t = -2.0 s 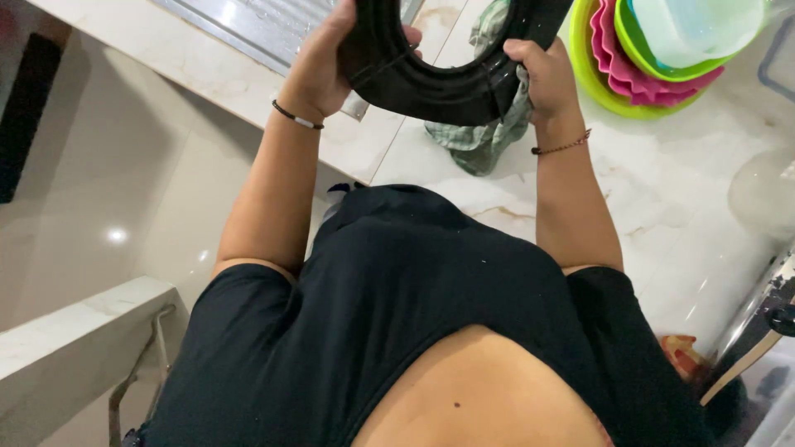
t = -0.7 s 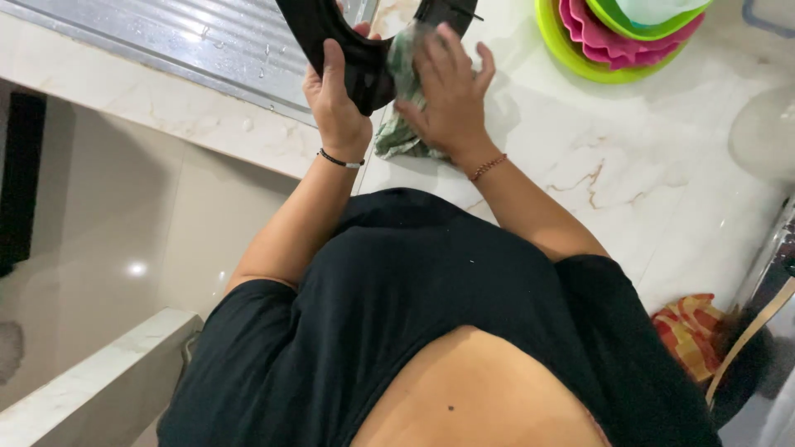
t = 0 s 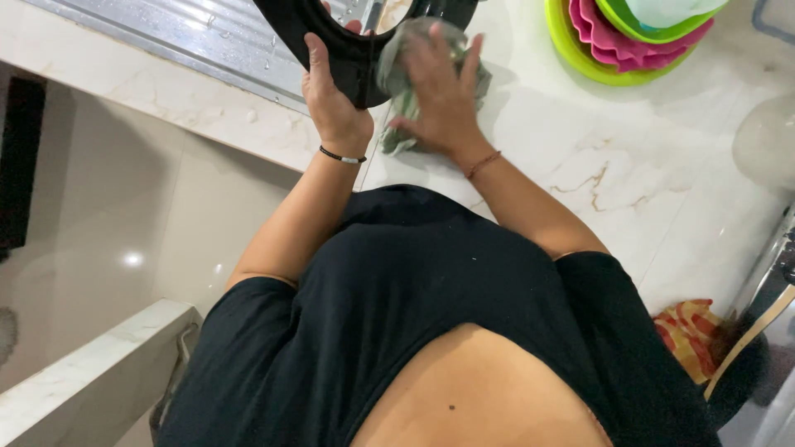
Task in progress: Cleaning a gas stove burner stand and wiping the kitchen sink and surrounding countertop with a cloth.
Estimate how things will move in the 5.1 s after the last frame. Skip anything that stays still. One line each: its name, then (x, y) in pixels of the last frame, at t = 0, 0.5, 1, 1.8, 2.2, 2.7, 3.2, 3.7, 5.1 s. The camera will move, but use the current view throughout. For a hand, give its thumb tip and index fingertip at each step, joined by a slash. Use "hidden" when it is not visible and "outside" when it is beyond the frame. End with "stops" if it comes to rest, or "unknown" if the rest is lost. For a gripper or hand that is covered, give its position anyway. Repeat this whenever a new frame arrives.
black gas stove burner stand: (363, 37) (364, 37) (366, 39) (369, 42) (363, 39) (365, 27) (380, 34) (394, 27) outside
green checked cloth: (422, 81) (428, 80) (428, 80) (423, 92) (428, 88) (474, 80) (456, 77) (458, 91) hidden
left hand: (309, 40)/(326, 7) (313, 44)/(328, 12) (334, 50)/(340, 15) (336, 50)/(344, 21) (309, 42)/(327, 10) (283, 25)/outside (310, 50)/(346, 43) (324, 46)/(358, 45) outside
right hand: (385, 126)/(403, 52) (386, 125)/(407, 41) (382, 127)/(407, 35) (387, 115)/(418, 22) (397, 113)/(411, 47) (526, 35)/(534, 11) (452, 16)/outside (463, 39)/outside unknown

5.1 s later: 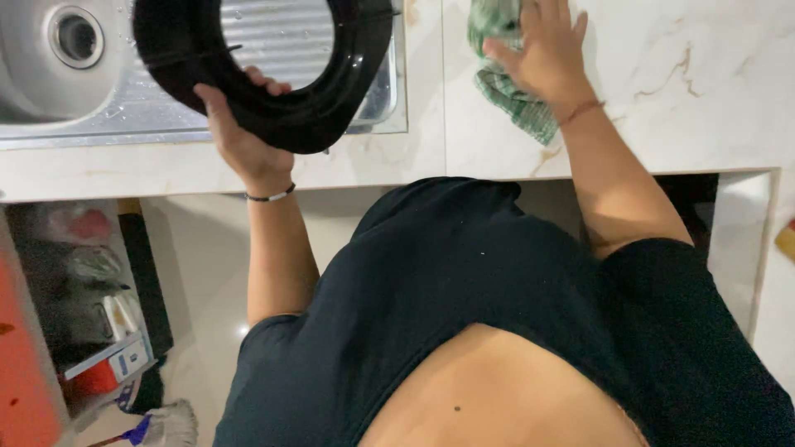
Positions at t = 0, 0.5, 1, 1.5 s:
black gas stove burner stand: (267, 43) (278, 6) (614, 82) outside
green checked cloth: hidden (511, 81) (487, 93) (487, 93)
left hand: (197, 93)/(243, 77) (181, 63)/(235, 44) (495, 55)/(531, 76) (775, 200)/(782, 227)

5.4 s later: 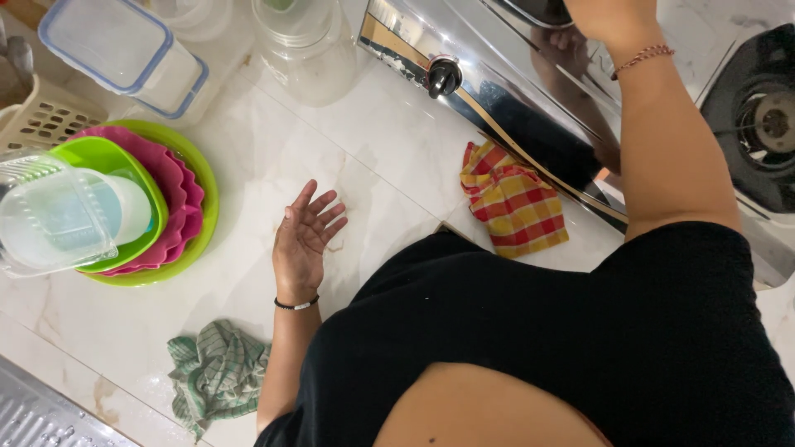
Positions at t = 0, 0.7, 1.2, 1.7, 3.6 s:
green checked cloth: (217, 372) (217, 372) (241, 299) (266, 285) outside
left hand: (286, 206)/(313, 183) (219, 303)/(209, 274) (251, 321)/(194, 311) (224, 446)/outside outside

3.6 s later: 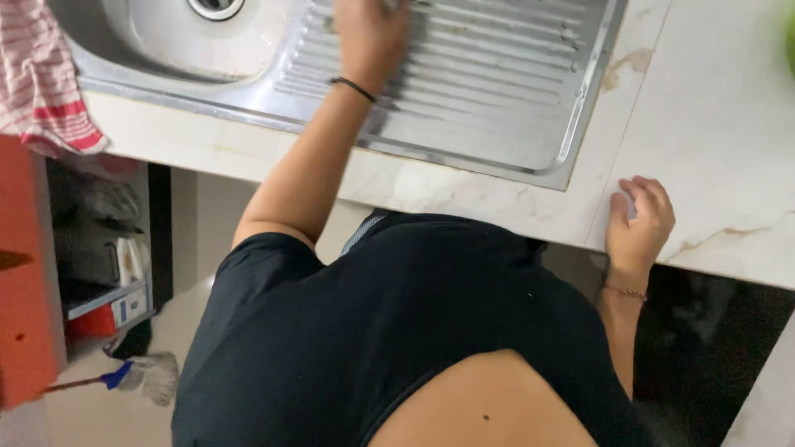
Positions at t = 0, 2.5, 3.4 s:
green checked cloth: (370, 15) outside (546, 145)
left hand: outside/(390, 0) (492, 3)/outside (549, 158)/(541, 92)
right hand: (617, 196)/(620, 189) (614, 174)/(624, 167) (529, 121)/(550, 78)

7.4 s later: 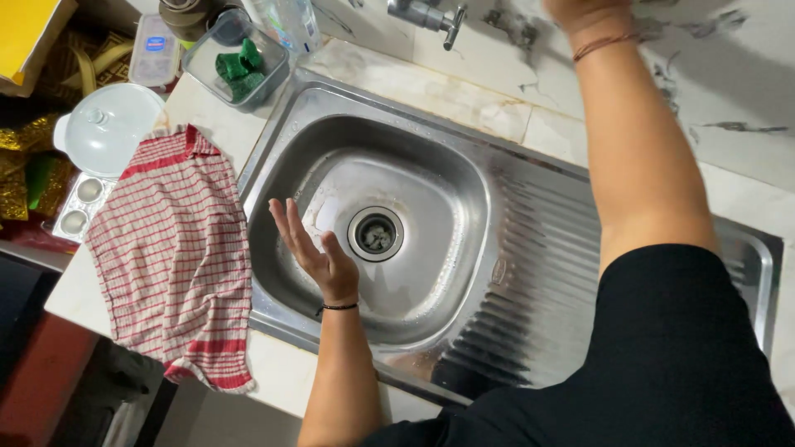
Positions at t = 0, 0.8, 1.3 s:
green checked cloth: hidden (463, 56) (427, 43)
left hand: (324, 234)/(289, 203) (319, 205)/(303, 174) (319, 204)/(309, 173)
right hand: (523, 10)/outside (445, 56)/(425, 48) (409, 47)/(393, 45)

